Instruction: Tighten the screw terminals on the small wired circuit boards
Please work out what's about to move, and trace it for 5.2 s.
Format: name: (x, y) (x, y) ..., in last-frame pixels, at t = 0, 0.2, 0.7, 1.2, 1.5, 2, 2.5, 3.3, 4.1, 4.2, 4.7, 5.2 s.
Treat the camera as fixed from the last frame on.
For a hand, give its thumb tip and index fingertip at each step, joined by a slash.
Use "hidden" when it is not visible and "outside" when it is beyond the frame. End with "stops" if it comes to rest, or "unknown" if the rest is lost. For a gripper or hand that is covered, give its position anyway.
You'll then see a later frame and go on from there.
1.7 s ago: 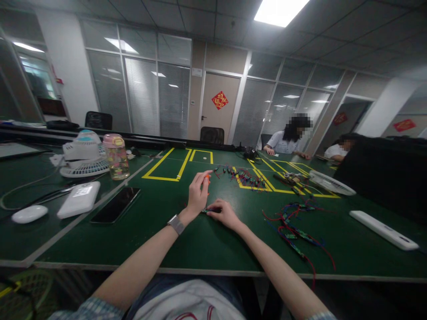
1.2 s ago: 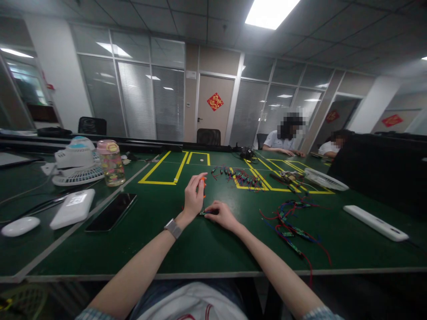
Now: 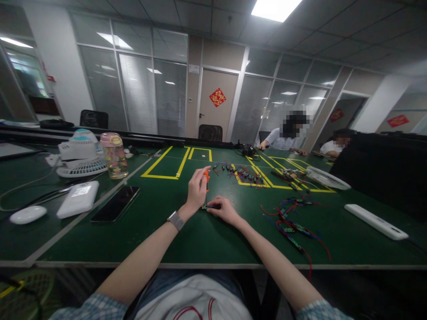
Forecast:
left hand: (205, 175)/(211, 168) (206, 175)/(212, 169) (213, 177)/(214, 172) (207, 175)/(213, 170) (210, 176)/(214, 171) (210, 176)/(213, 172) (209, 175)/(213, 172) (205, 175)/(211, 168) (205, 175)/(211, 168) (205, 175)/(211, 168) (206, 175)/(212, 169) (213, 177)/(213, 173)

